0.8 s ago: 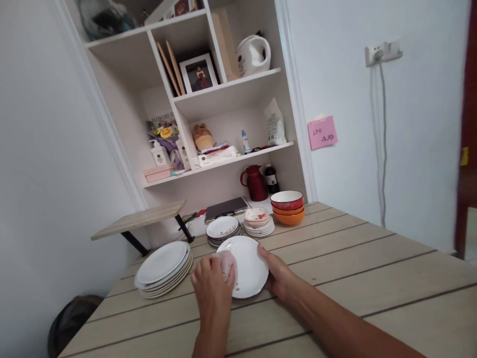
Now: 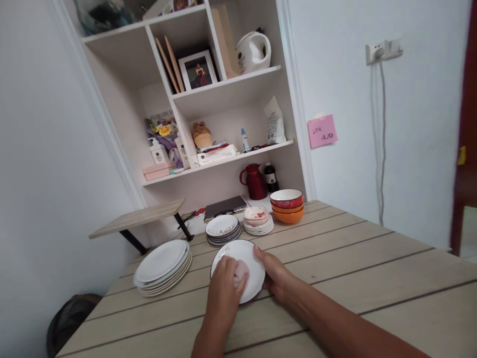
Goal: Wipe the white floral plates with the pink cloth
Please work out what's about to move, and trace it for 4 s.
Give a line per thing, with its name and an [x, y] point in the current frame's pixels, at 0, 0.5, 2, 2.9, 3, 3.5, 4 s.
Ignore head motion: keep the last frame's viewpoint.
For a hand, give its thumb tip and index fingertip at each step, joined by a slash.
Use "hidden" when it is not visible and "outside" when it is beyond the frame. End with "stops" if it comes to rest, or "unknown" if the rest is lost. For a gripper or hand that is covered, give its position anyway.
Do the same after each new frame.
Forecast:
white floral plate with dark rim: [238, 271] [239, 269] [236, 270] [243, 253] [245, 249] [236, 269] [242, 260]
pink cloth: [241, 272] [244, 273] [253, 273] [225, 255] [237, 257] [234, 260] [237, 262]
left hand: [243, 275]/[241, 273] [242, 276]/[244, 267] [242, 279]/[252, 270] [218, 268]/[223, 254] [227, 271]/[235, 257] [227, 270]/[230, 257] [229, 271]/[236, 257]
right hand: [252, 247]/[245, 255] [254, 245]/[246, 253] [252, 242]/[241, 251] [260, 237]/[252, 242] [263, 234]/[254, 239] [251, 247]/[244, 251] [258, 243]/[251, 248]

